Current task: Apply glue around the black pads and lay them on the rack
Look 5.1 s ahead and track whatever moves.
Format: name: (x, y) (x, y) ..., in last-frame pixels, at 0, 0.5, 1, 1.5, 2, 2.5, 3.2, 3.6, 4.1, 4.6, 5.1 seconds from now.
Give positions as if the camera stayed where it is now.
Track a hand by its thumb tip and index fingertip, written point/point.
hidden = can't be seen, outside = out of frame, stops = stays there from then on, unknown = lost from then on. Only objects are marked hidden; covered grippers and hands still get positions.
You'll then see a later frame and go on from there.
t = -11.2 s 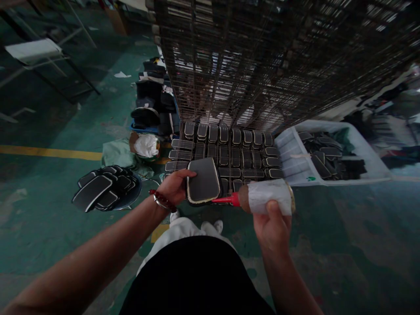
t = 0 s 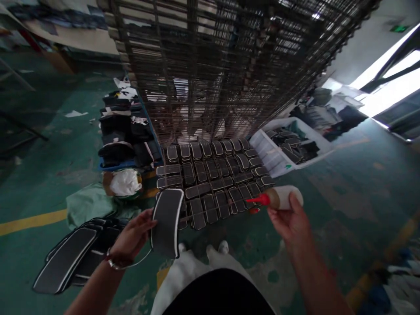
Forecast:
glue bottle with red nozzle: (280, 198) (329, 177) (322, 188) (315, 191) (319, 198) (311, 188) (301, 190) (296, 199) (289, 210) (289, 207) (300, 198)
black pad with white edging: (167, 221) (255, 235) (249, 254) (239, 250) (235, 242) (236, 226) (233, 224) (228, 225) (219, 217) (210, 208) (213, 204)
left hand: (160, 223)/(158, 212) (242, 232)/(246, 219) (235, 246)/(243, 235) (223, 243)/(232, 229) (218, 235)/(227, 218) (225, 225)/(224, 211) (227, 216)/(224, 203) (223, 210)/(220, 199) (210, 202)/(211, 194) (197, 198)/(201, 187) (195, 203)/(195, 193)
right hand: (287, 192)/(285, 192) (346, 169)/(327, 163) (336, 182)/(319, 176) (330, 185)/(312, 182) (333, 192)/(315, 188) (328, 181)/(312, 177) (312, 185)/(302, 184) (306, 195)/(299, 190) (296, 212)/(290, 193) (297, 210)/(290, 192) (307, 200)/(304, 182)

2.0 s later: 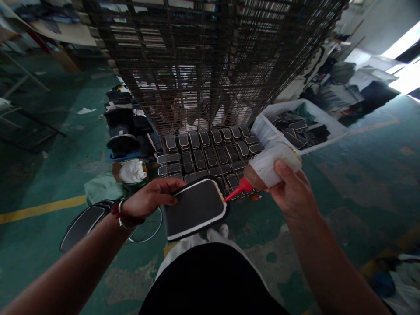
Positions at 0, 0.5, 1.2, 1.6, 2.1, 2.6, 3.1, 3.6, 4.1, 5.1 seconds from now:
glue bottle with red nozzle: (270, 168) (271, 161) (261, 164) (253, 171) (244, 181) (245, 179) (256, 171) (254, 175) (254, 176) (206, 188)
black pad with white edging: (194, 209) (196, 197) (196, 196) (193, 196) (189, 192) (184, 185) (189, 182) (192, 180) (192, 181) (188, 169)
left hand: (179, 203)/(190, 190) (185, 195)/(188, 184) (189, 188)/(190, 178) (188, 184)/(188, 175) (181, 179)/(183, 171) (172, 175)/(177, 167) (172, 181)/(172, 173) (173, 182)/(175, 172) (175, 183)/(176, 173) (193, 177)/(195, 175)
right hand: (278, 160)/(270, 160) (283, 152)/(275, 151) (269, 157)/(264, 159) (259, 166)/(258, 164) (246, 181)/(248, 166) (248, 180)/(249, 165) (259, 171)/(264, 155) (260, 176)/(261, 161) (259, 177)/(262, 163) (213, 180)/(208, 178)

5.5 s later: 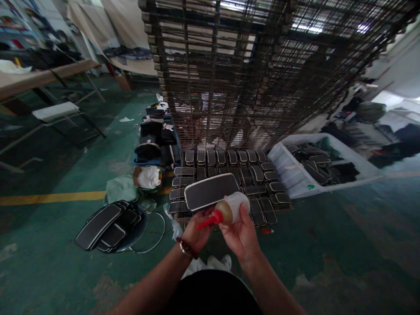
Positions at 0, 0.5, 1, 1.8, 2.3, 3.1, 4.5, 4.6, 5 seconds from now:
glue bottle with red nozzle: (231, 208) (234, 223) (295, 190) (290, 187) (282, 191) (264, 206) (251, 217) (258, 203) (259, 190)
black pad with white edging: (211, 191) (210, 205) (210, 209) (210, 213) (210, 212) (205, 216) (203, 199) (208, 204) (223, 216)
left hand: (213, 214)/(210, 210) (199, 200)/(204, 188) (194, 211)/(206, 190) (198, 218)/(207, 207) (202, 214)/(211, 200) (203, 209)/(210, 197) (196, 194)/(197, 187) (203, 200)/(205, 190) (219, 216)/(224, 205)
right hand: (241, 203)/(233, 199) (240, 211)/(232, 205) (310, 185)/(301, 176) (302, 183)/(297, 179) (291, 185)/(289, 181) (271, 204)/(270, 198) (262, 210)/(257, 204) (268, 198)/(263, 196) (262, 188)/(266, 183)

